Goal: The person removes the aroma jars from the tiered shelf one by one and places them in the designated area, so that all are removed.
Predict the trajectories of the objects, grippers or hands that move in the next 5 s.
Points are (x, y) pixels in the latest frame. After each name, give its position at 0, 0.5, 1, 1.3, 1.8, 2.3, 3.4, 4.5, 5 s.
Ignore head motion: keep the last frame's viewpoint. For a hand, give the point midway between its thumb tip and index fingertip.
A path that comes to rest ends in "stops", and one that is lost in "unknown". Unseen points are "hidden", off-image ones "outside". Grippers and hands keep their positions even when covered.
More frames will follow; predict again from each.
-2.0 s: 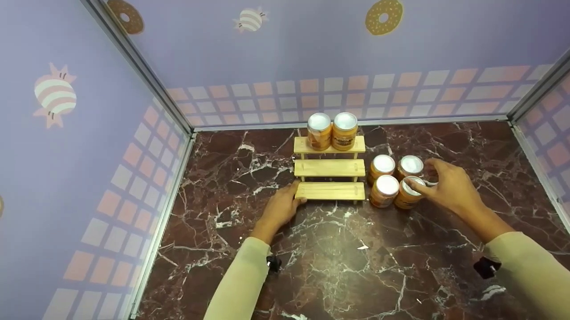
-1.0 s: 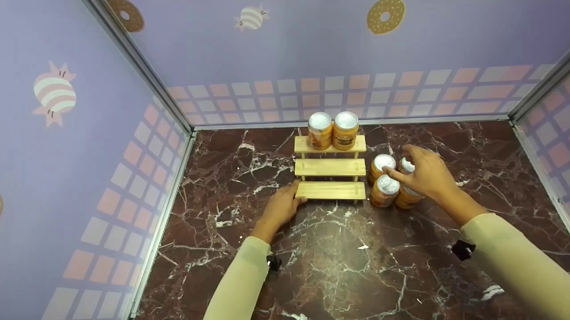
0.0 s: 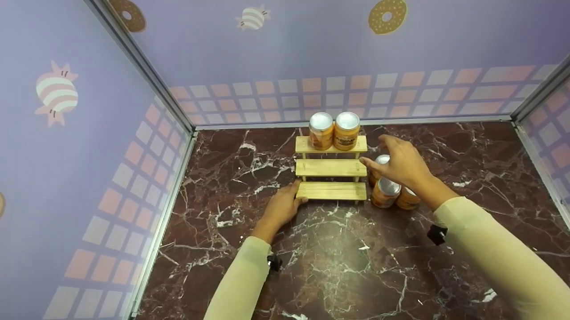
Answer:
orange aroma jar with white lid: (346, 131) (346, 131) (346, 131) (346, 131) (346, 131) (346, 129) (352, 129) (370, 141) (377, 151)
right hand: (368, 146) (359, 140) (352, 139) (347, 137) (345, 129) (341, 126) (348, 126) (365, 136) (371, 147)

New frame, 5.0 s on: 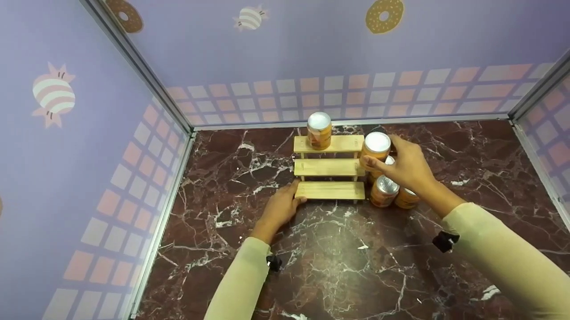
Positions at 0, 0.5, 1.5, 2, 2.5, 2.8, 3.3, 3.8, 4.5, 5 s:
orange aroma jar with white lid: (375, 150) (379, 159) (382, 173) (385, 180) (386, 186) (386, 188) (385, 192) (385, 194) (386, 203) (388, 206)
right hand: (369, 147) (373, 154) (376, 171) (380, 174) (381, 180) (382, 181) (381, 188) (381, 191) (383, 197) (385, 197)

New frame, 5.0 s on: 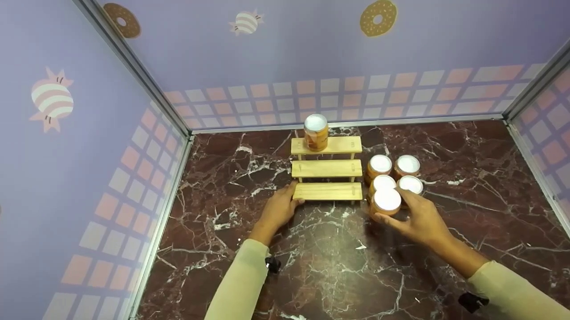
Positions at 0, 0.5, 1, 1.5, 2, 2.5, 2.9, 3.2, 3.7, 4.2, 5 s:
right hand: (382, 198) (382, 202) (380, 205) stops

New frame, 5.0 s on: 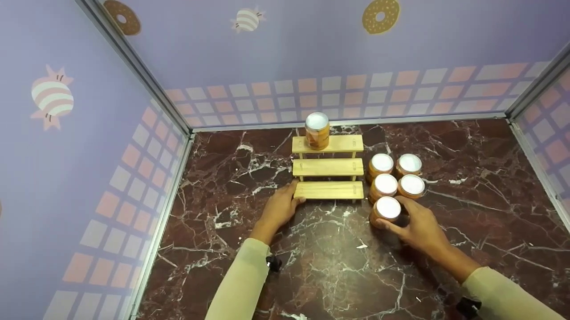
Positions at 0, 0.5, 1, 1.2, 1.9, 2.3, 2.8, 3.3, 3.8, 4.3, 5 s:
right hand: (382, 207) (386, 205) (388, 197) (388, 196) (382, 187) (374, 183) (366, 173) (356, 163) (344, 156) (334, 150) (328, 140)

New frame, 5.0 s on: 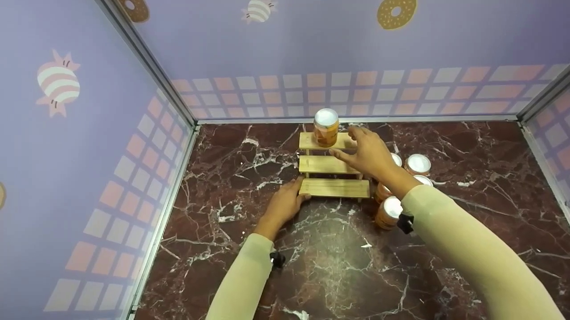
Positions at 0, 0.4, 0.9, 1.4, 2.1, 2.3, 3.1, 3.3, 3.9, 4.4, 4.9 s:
orange aroma jar with white lid: (326, 128) (326, 128) (326, 128) (327, 127) (326, 127) (326, 127) (327, 127) (329, 127) (336, 126) (344, 129) (354, 133)
right hand: (337, 137) (334, 133) (329, 126) (326, 121) (322, 122) (322, 123) (323, 124) (326, 123) (332, 122) (340, 126) (348, 130)

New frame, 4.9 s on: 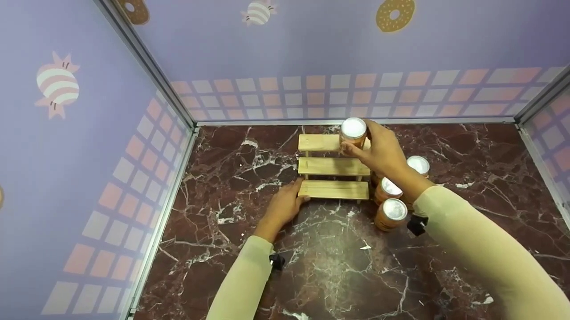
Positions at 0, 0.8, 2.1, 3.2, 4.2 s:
orange aroma jar with white lid: (353, 135) (365, 143) (393, 161) (417, 175) (427, 191)
right hand: (347, 132) (361, 139) (389, 157) (410, 171) (424, 187)

